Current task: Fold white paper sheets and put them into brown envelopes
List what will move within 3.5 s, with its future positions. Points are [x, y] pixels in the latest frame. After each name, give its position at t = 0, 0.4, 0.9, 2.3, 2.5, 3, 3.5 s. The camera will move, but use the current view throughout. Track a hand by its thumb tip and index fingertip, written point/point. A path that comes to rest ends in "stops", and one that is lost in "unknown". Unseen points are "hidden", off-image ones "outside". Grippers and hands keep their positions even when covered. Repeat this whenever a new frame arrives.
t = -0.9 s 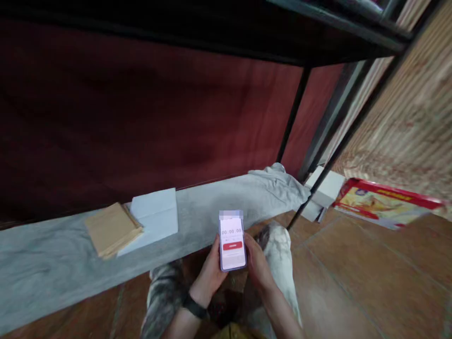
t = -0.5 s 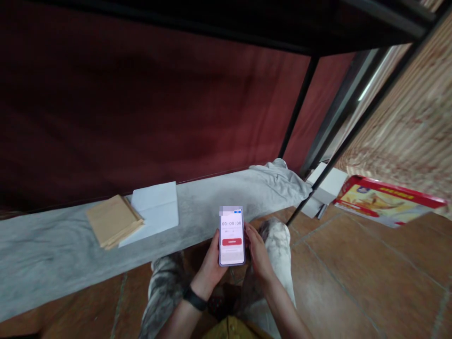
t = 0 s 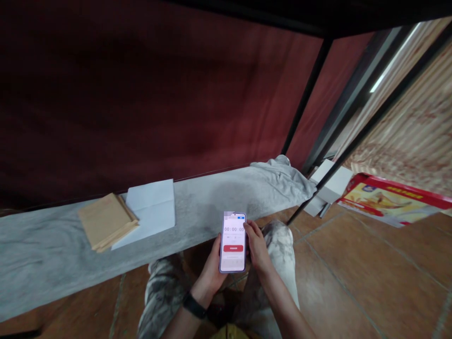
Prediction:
smartphone with lit screen: [233, 243] [232, 242] [227, 238] [234, 195] [245, 186] [258, 184] [258, 185]
left hand: [223, 235]/[235, 233] [222, 234]/[232, 232] [218, 230]/[232, 230] [223, 192]/[231, 193] [217, 195]/[215, 193] [180, 220]/[173, 209] [174, 223]/[171, 216]
right hand: [244, 225]/[243, 225] [243, 222]/[241, 224] [263, 214]/[263, 209] [242, 193]/[238, 194] [251, 184]/[250, 186] [264, 181]/[262, 183] [267, 182]/[266, 184]

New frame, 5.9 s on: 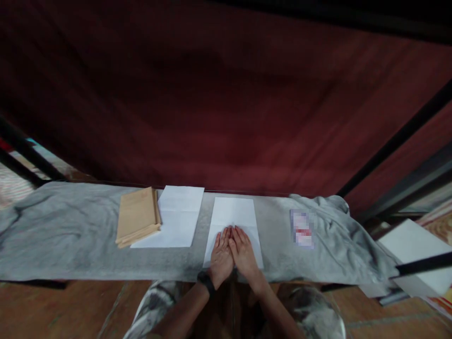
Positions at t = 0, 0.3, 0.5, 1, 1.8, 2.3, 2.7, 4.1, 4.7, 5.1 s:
left hand: [231, 248]/[236, 232] [221, 246]/[219, 231] [218, 244]/[215, 229] [233, 216]/[237, 206] [229, 213]/[229, 203] [222, 228]/[218, 214] [228, 251]/[232, 238] [235, 205]/[233, 196] [235, 266]/[243, 249] [234, 272]/[236, 251]
right hand: [235, 242]/[233, 230] [238, 244]/[243, 230] [245, 243]/[251, 229] [236, 213]/[237, 206] [238, 214]/[242, 206] [250, 224]/[255, 214] [235, 248]/[239, 232] [249, 247]/[255, 232] [248, 244]/[253, 230] [243, 245]/[245, 230]

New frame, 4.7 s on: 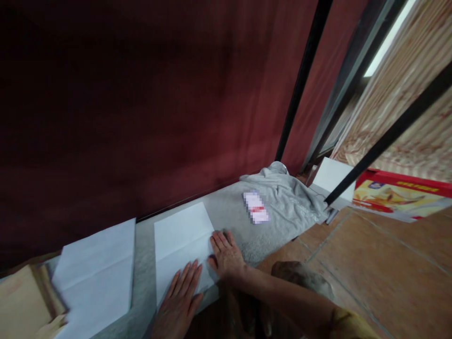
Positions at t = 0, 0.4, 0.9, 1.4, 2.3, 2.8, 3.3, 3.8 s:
left hand: [199, 294]/[202, 269] [199, 303]/[195, 277] [191, 273]/[186, 252] [184, 234]/[184, 221] [179, 273]/[174, 255] [193, 298]/[191, 274] [197, 259]/[194, 243] [190, 226]/[188, 214]
right hand: [206, 260]/[208, 240] [201, 264]/[199, 245] [206, 248]/[205, 233] [189, 235]/[188, 223] [204, 248]/[206, 231] [206, 274]/[204, 255] [212, 270]/[209, 252] [212, 270]/[209, 252]

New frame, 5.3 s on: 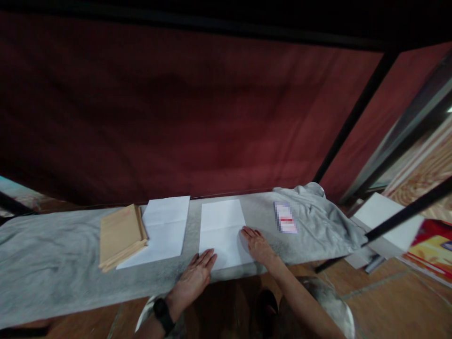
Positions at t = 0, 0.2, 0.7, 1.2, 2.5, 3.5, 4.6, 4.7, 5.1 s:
left hand: [203, 273]/[218, 258] [201, 269]/[214, 253] [197, 268]/[209, 256] [198, 248]/[203, 236] [207, 234]/[207, 225] [221, 225]/[221, 214] [221, 239]/[220, 225] [220, 240]/[218, 227] [218, 243]/[213, 230]
right hand: [251, 244]/[242, 232] [252, 244]/[241, 233] [255, 246]/[240, 235] [250, 245]/[239, 235] [245, 230]/[243, 224] [226, 225]/[228, 216] [229, 234]/[231, 221] [231, 233]/[234, 220] [236, 234]/[239, 221]

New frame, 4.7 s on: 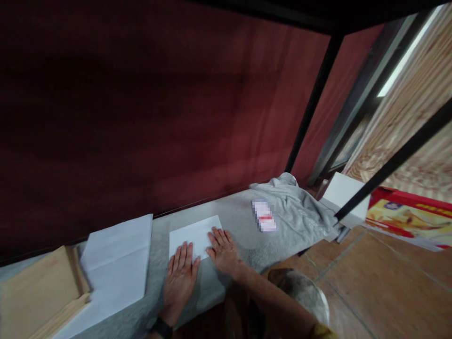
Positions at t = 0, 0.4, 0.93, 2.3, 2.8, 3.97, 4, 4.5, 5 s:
white paper sheet: [197, 242] [197, 242] [198, 243] [196, 255] stops
left hand: [195, 263]/[191, 246] [193, 268]/[185, 252] [202, 242]/[200, 230] [199, 274]/[207, 266] [196, 267]/[197, 248] [200, 254]/[197, 241] [200, 254]/[196, 241] [191, 259]/[188, 244] [196, 257]/[196, 242]
right hand: [207, 251]/[209, 234] [213, 250]/[216, 233] [215, 250]/[216, 234] [224, 237]/[221, 227] [202, 254]/[199, 244] [205, 252]/[202, 240] [206, 252]/[203, 239] stops

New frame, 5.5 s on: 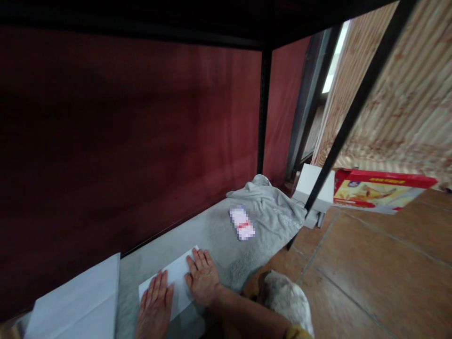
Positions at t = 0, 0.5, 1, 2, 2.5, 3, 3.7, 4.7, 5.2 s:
white paper sheet: [172, 285] [173, 287] [173, 286] [173, 290] [170, 293] [172, 302] [181, 290] [180, 286] [179, 286]
left hand: [166, 298]/[170, 282] [179, 290]/[183, 273] [168, 312]/[172, 292] unknown
right hand: [186, 277]/[188, 258] [190, 274]/[194, 256] [198, 280]/[200, 259] [196, 303]/[202, 277] [198, 302]/[202, 277] [183, 324]/[174, 303] [208, 282]/[213, 272] [191, 302]/[192, 279] [195, 300]/[200, 274]

